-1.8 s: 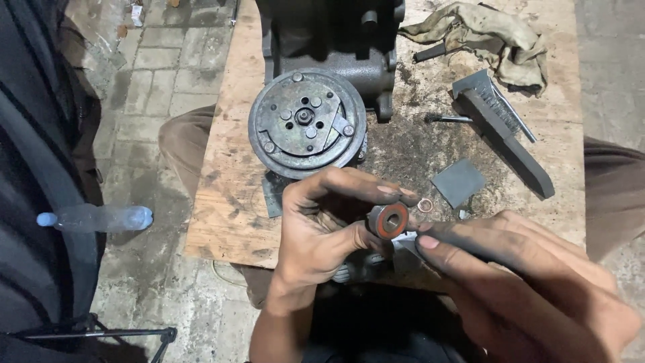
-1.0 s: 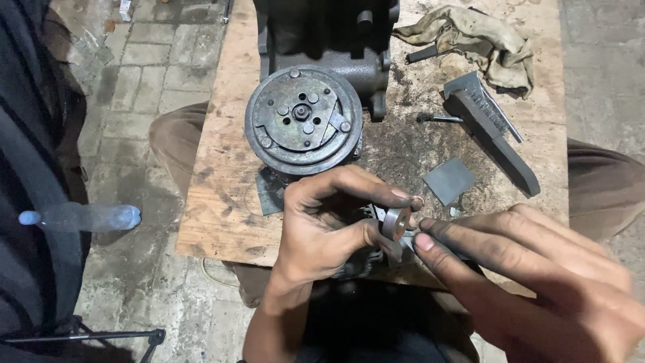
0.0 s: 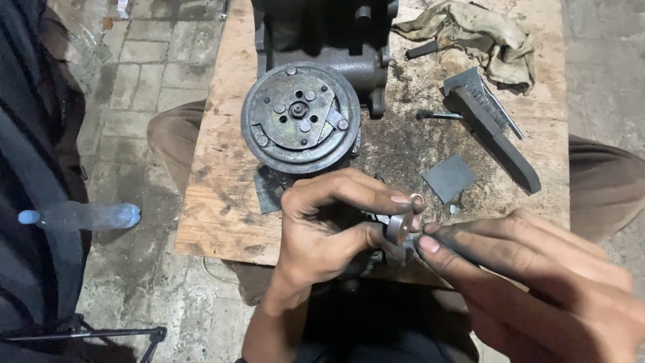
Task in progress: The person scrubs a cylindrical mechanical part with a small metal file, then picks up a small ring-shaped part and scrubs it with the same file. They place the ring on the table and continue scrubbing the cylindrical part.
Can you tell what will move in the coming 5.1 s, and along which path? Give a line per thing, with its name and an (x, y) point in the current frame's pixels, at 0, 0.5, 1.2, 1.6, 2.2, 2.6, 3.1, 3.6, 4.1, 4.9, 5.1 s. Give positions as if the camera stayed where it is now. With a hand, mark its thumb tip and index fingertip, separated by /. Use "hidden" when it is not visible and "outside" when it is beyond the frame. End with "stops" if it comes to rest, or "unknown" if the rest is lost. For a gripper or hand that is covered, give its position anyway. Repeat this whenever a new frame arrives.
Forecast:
small steel ball bearing: (399, 228) (395, 218) (389, 216) (380, 213) (385, 209) (391, 219) (381, 209) (366, 205) (371, 206) (379, 213) (382, 218)
thin flat metal blade (file): (443, 247) (440, 243) (443, 237) (437, 239) (439, 230) (441, 236) (430, 231) (425, 229) (427, 224) (431, 230) (434, 236)
red bearing seal ring: (405, 228) (402, 217) (396, 215) (385, 213) (391, 208) (398, 217) (387, 209) (370, 203) (373, 205) (385, 211) (388, 217)
left hand: (398, 238)/(390, 213) (397, 234)/(382, 206) (395, 232)/(374, 205) (384, 220)/(360, 204) (381, 225)/(374, 196) (394, 231)/(384, 200) (385, 214)/(373, 198) (369, 210)/(351, 198) (375, 219)/(353, 205) (389, 219)/(368, 203) (396, 222)/(370, 211)
right hand: (460, 293)/(421, 255) (426, 291)/(422, 245) (426, 292)/(423, 247) (409, 284)/(415, 239) (428, 279)/(418, 240) (449, 300)/(418, 246) (414, 240)/(412, 243) (400, 263)/(403, 228) (401, 238)/(413, 222) (417, 260)/(411, 244) (413, 254)/(417, 243)

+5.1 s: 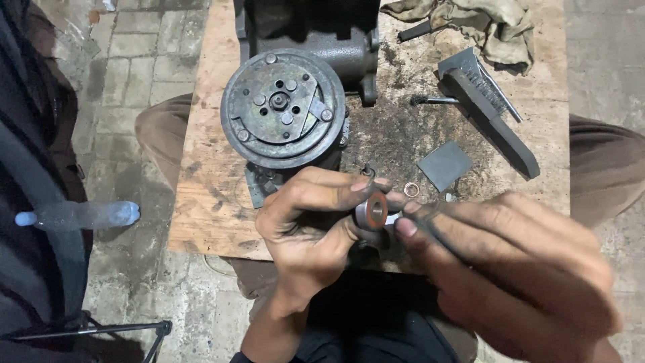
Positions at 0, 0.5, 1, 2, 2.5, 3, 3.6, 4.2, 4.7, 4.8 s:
small steel ball bearing: (371, 212) (363, 208) (362, 209) (371, 209) (378, 215) (358, 172) (354, 165) (352, 169) stops
thin flat metal blade (file): (425, 229) (424, 230) (423, 229) (429, 238) (455, 216) (500, 168) (439, 230) (428, 234) (434, 208) (430, 210)
red bearing seal ring: (377, 211) (366, 202) hidden hidden hidden hidden hidden hidden (420, 172) (420, 144)
left hand: (386, 215)/(358, 204) (374, 210)/(339, 207) (374, 225)/(339, 218) (375, 230)/(354, 210) (381, 229)/(358, 208) (355, 192)/(349, 142) (357, 183)/(343, 132) (350, 190)/(339, 139) (354, 188)/(340, 143) (356, 187)/(342, 142)
right hand: (403, 249)/(407, 237) (395, 275)/(405, 233) (398, 249)/(409, 232) (398, 261)/(409, 235) (437, 229)/(463, 224) (486, 172)/(498, 163) (428, 229)/(428, 220) (430, 235)/(426, 214) (432, 214)/(433, 173) (422, 214)/(426, 174)

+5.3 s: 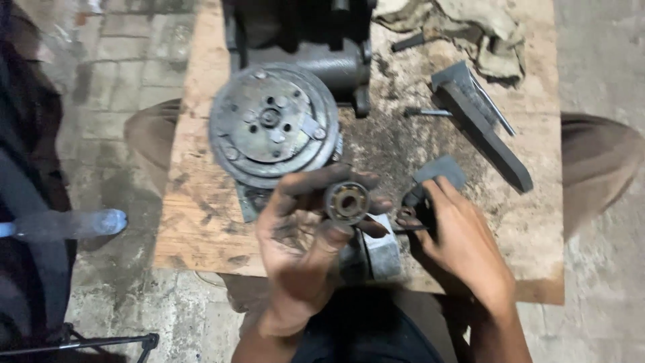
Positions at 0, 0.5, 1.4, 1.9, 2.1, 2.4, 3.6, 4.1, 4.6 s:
small steel ball bearing: (348, 202) (347, 216) (365, 223) (385, 233) (386, 231) (389, 234) (387, 241) (388, 242) (370, 222)
thin flat metal blade (file): (413, 229) (434, 185) (524, 159) (508, 174) (518, 201) (475, 246) (453, 253) (451, 250) (500, 265)
left hand: (347, 228)/(335, 172) (338, 238)/(348, 183) (360, 251)/(355, 195) (385, 267)/(364, 207) (385, 265)/(367, 207) (384, 262)/(368, 209) (385, 257)/(365, 224) (383, 260)/(362, 228) (367, 241)/(360, 195)
right hand: (425, 233)/(425, 188) (431, 194)/(435, 159) (511, 162)/(568, 159) (493, 178)/(556, 166) (532, 204)/(572, 193) (547, 258)/(493, 237) (508, 267)/(456, 262) (505, 258)/(490, 291) (543, 319)/(519, 260)

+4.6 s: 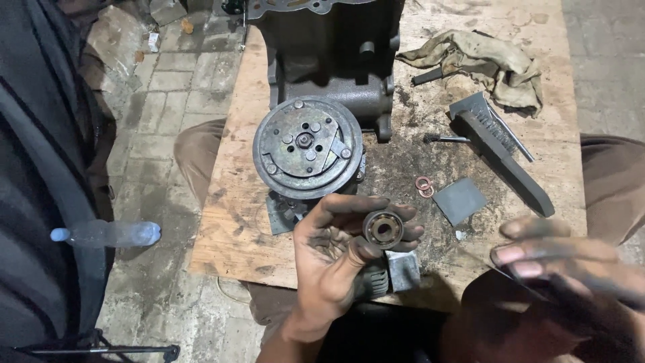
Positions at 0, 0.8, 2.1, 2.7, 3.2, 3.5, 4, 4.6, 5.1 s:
small steel ball bearing: (383, 229) (380, 234) hidden (413, 270) (409, 283) (422, 285) (413, 244) (390, 230) (382, 224)
thin flat metal blade (file): (509, 277) (420, 268) (474, 284) (477, 291) (452, 278) (466, 265) (490, 243) (466, 191) (441, 187)
left hand: (380, 245)/(374, 205) (379, 239)/(378, 212) (403, 285)/(416, 268) (402, 287)/(413, 254) (390, 305)/(400, 277) (402, 305)/(416, 279) (410, 257)/(406, 227) (382, 247)/(373, 209) (369, 238)/(374, 197)
right hand: (553, 331)/(528, 274) (404, 271)/(403, 240) (427, 290)/(430, 277) (431, 295)/(443, 279) (423, 305)/(422, 294) (432, 305)/(432, 293) (476, 267)/(474, 238) (467, 206)/(453, 165) (429, 186)/(431, 166)

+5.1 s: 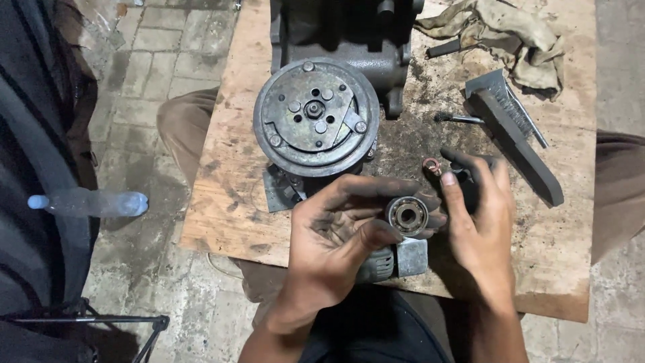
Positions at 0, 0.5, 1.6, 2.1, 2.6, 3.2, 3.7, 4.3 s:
small steel ball bearing: (407, 216) (410, 216) (407, 220) (413, 216) (418, 234) (429, 234) (425, 227) (482, 251)
thin flat metal blade (file): (459, 176) (461, 177) (489, 216) (493, 205) (486, 198) (493, 186) (492, 161) (493, 161)
left hand: (394, 231)/(398, 185) (395, 232)/(400, 190) (393, 233)/(394, 194) (399, 232)/(406, 192) (421, 257)/(425, 212) (433, 260)/(428, 215) (432, 254)/(422, 209) (480, 268)/(482, 242)
right hand: (446, 175)/(448, 153) (456, 183)/(459, 154) (498, 233)/(505, 211) (477, 227)/(486, 213) (494, 199)/(490, 208) (451, 195)/(509, 180) (508, 171)/(525, 149) (490, 207)/(504, 201)

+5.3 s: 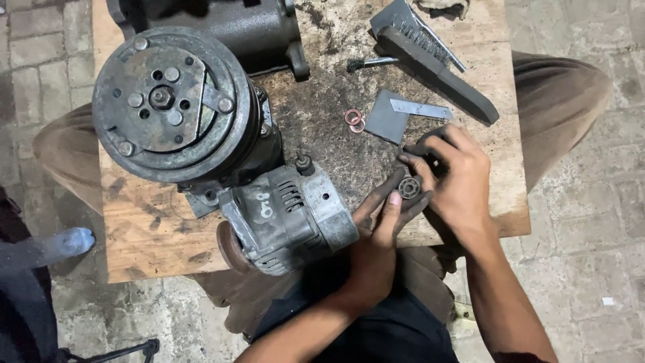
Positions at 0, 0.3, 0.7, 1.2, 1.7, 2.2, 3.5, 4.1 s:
small steel ball bearing: (409, 188) (402, 177) (400, 171) (401, 172) (400, 172) (384, 138) (367, 131) (377, 137)
left hand: (396, 200)/(404, 173) (390, 187)/(399, 166) (390, 187)/(396, 160) (390, 189)/(398, 162) (389, 190)/(395, 158) (388, 179)/(373, 137) (369, 168)/(354, 130) (376, 173)/(360, 143)
right hand: (408, 165)/(416, 156) (411, 152)/(421, 146) (421, 162)/(425, 153) (420, 164)/(423, 146) (437, 147)/(433, 130) (401, 182)/(407, 151) (398, 165)/(409, 146) (403, 143)/(414, 131)

